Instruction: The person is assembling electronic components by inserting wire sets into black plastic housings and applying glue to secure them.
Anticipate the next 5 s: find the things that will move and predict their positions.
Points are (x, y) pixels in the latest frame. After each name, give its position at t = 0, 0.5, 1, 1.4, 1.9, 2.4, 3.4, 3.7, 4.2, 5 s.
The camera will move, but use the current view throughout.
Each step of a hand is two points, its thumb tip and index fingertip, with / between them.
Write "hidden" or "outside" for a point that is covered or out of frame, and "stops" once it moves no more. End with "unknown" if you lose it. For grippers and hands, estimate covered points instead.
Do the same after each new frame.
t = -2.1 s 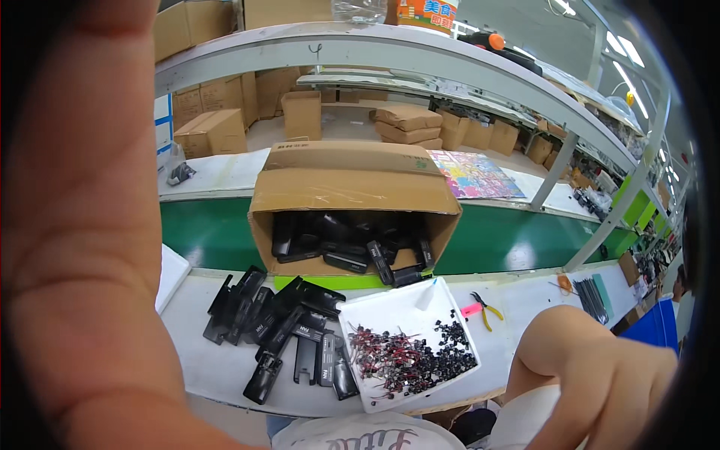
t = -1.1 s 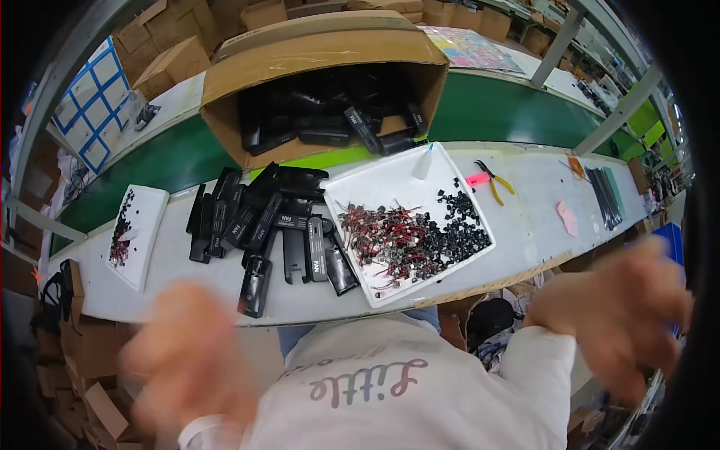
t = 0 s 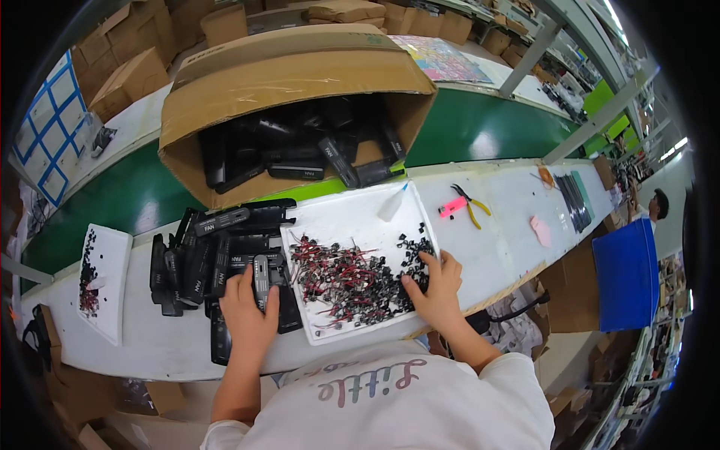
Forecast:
white foam tray of components: (360, 259) (372, 249) stops
black plastic housing: (288, 310) (288, 310) (295, 314) (306, 341) (309, 347) (322, 345) (325, 255) (331, 258) (323, 256) (354, 278)
black plastic housing: (261, 281) (260, 277) (266, 264) (273, 248) stops
left hand: (272, 292)/(249, 268) (270, 307)/(252, 277) (261, 283)/(254, 265) (303, 299)/(283, 258) (310, 326)/(290, 305) (310, 365)/(309, 321) (321, 270)/(316, 245) (312, 264)/(325, 244) (297, 255)/(320, 247) (360, 302)/(339, 251)
right hand: (408, 279)/(425, 253) (408, 252)/(405, 238) (413, 221)/(414, 216) (413, 244)/(412, 239) (357, 250)/(353, 246) (355, 260)/(352, 252) (358, 244)/(357, 238) (349, 249)/(350, 248) (354, 261)/(354, 254) (380, 275)/(379, 263)

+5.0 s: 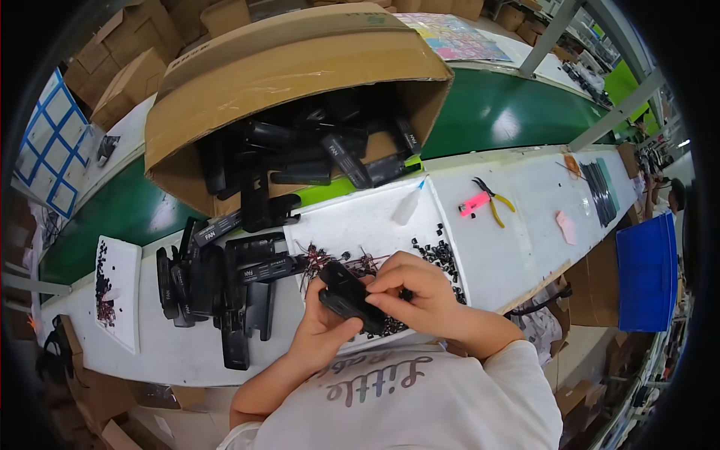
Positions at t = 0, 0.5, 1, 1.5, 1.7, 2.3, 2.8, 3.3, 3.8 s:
glue bottle with blue tip: (407, 206) (407, 206) (407, 206) (431, 274) (417, 313) (414, 313) (425, 217) (417, 202) (417, 202)
black plastic housing: (351, 297) (358, 309) (342, 309) (347, 309) (350, 311) (352, 311) (327, 303) (317, 305) (330, 307)
left hand: (356, 321)/(336, 270) (373, 334)/(348, 290) (336, 324)/(344, 284) (339, 322)/(347, 280) (344, 329)/(351, 281) (349, 329)/(349, 280) (300, 304)/(302, 264) (326, 345)/(311, 270) (330, 324)/(345, 277)
right hand: (374, 299)/(372, 289) (358, 302)/(364, 293) (405, 231)/(396, 216) (396, 281)/(400, 258) (387, 320)/(383, 291) (376, 318)/(379, 293) (421, 217)/(416, 201) (421, 235)/(420, 233) (397, 260)/(397, 251)

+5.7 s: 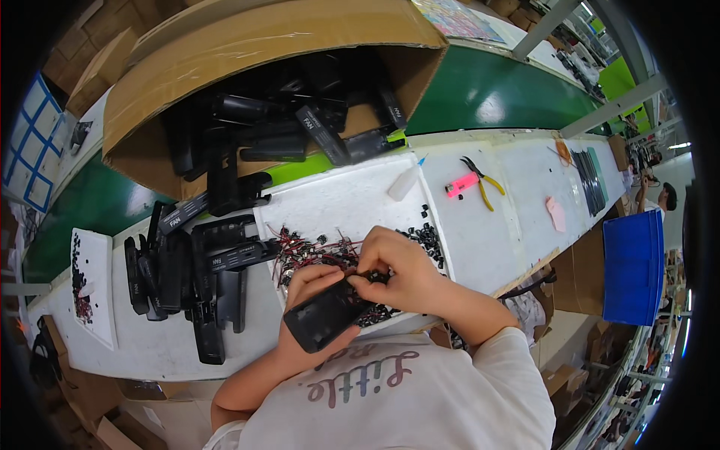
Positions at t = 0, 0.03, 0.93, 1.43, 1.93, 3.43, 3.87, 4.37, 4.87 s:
glue bottle with blue tip: (404, 182) (404, 182) (424, 313) (408, 326) (440, 236) (404, 188) stops
black plastic housing: (326, 314) (327, 313) (295, 302) (300, 309) (269, 300) (291, 305) (318, 310) (313, 309) (320, 302)
left hand: (358, 328)/(341, 274) (357, 328)/(341, 274) (310, 319)/(323, 263) (317, 332)/(323, 271) (305, 329)/(289, 261) (289, 298)/(322, 270) (308, 300)/(339, 278) (308, 296)/(339, 278) (316, 294)/(337, 274)
right hand: (354, 282)/(362, 274) (355, 281)/(365, 274) (385, 331)/(387, 297) (373, 353)/(373, 307) (407, 245)/(407, 218) (359, 283)/(347, 273) (347, 273)/(344, 265) (344, 276)/(348, 263) (342, 277)/(337, 269)

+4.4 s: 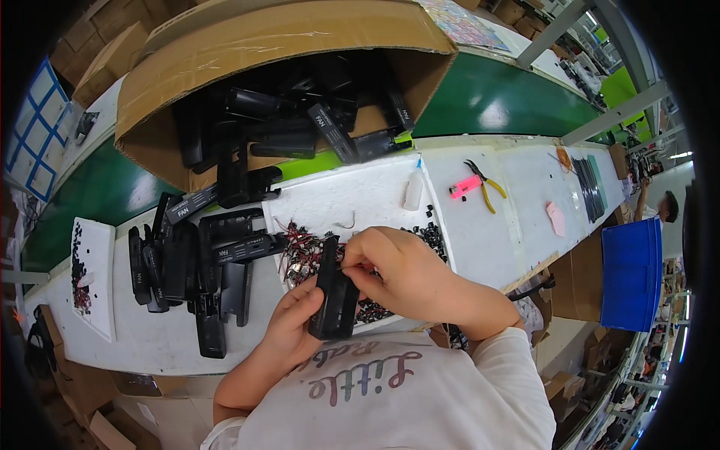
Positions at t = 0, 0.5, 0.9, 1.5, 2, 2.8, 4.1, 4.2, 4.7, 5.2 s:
black plastic housing: (335, 290) (339, 287) (341, 281) (449, 124) (439, 112) (490, 110) stops
black plastic housing: (192, 204) (192, 204) (192, 204) (192, 204) (192, 204) (199, 200) (318, 288) (325, 284) (319, 289) (317, 290)
left hand: (316, 290)/(346, 274) (323, 289)/(344, 270) (323, 272)/(357, 262) (180, 230)/(144, 195) (151, 164)/(146, 173) (202, 215)/(189, 202) (286, 265)/(324, 254) (294, 265)/(330, 255) (285, 271)/(329, 256) (288, 268)/(324, 255)
right hand: (353, 270)/(358, 258) (350, 272)/(347, 263) (374, 299)/(374, 269) (449, 158)/(451, 150) (435, 132)/(434, 123) (366, 205)/(361, 198) (375, 266)/(372, 258) (372, 268)/(367, 261) (362, 271)/(358, 261) (372, 282)/(365, 272)

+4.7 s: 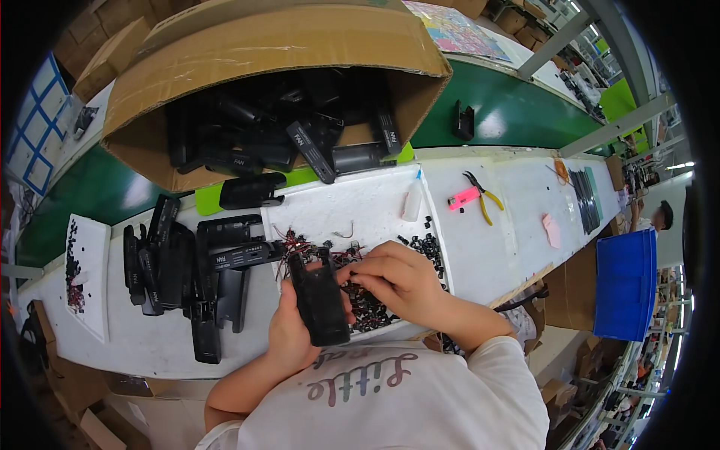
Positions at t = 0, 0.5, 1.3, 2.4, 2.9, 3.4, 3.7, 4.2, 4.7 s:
black plastic housing: (319, 299) (317, 300) (349, 305) (355, 299) (352, 304) (352, 303) (352, 297) (350, 291) (360, 303)
left hand: (284, 279)/(327, 265) (286, 276)/(322, 264) (359, 334)/(332, 277) (362, 325)/(337, 279) (362, 323)/(333, 279) (360, 324)/(334, 279) (359, 327)/(331, 276) (351, 326)/(327, 268) (347, 330)/(334, 269)
right hand: (361, 280)/(358, 271) (370, 291)/(364, 282) (351, 297)/(355, 288) (357, 292)/(362, 281) (351, 293)/(356, 285) (352, 293)/(359, 286) (352, 291)/(358, 284) (347, 286)/(356, 281) (367, 278)/(367, 268)

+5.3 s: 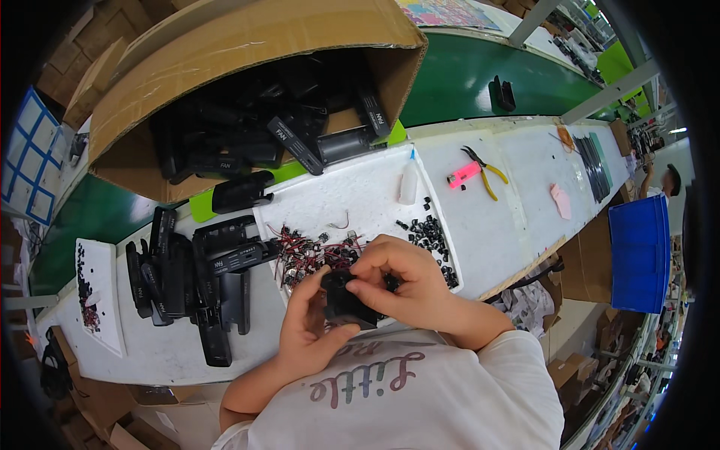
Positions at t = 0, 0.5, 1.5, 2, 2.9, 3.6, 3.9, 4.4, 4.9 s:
glue bottle with blue tip: (408, 181) (408, 181) (408, 181) (408, 181) (424, 286) (401, 304) (421, 206) (402, 179) (402, 179)
black plastic housing: (348, 299) (340, 299) (341, 290) (353, 292) (329, 302) (336, 304) (311, 307) (276, 305) (274, 301)
left hand: (355, 332)/(325, 270) (353, 330)/(324, 272) (343, 309)/(328, 249) (358, 323)/(340, 257) (321, 307)/(324, 260) (329, 313)/(326, 261) (292, 308)/(280, 252) (223, 368)/(278, 260) (272, 324)/(282, 270)
right hand: (355, 288)/(358, 274) (345, 292)/(341, 271) (380, 248)/(377, 245) (355, 280)/(357, 262) (385, 291)/(391, 260) (364, 317)/(365, 284) (407, 204)/(406, 188) (377, 219)/(370, 210) (388, 242)/(388, 237)

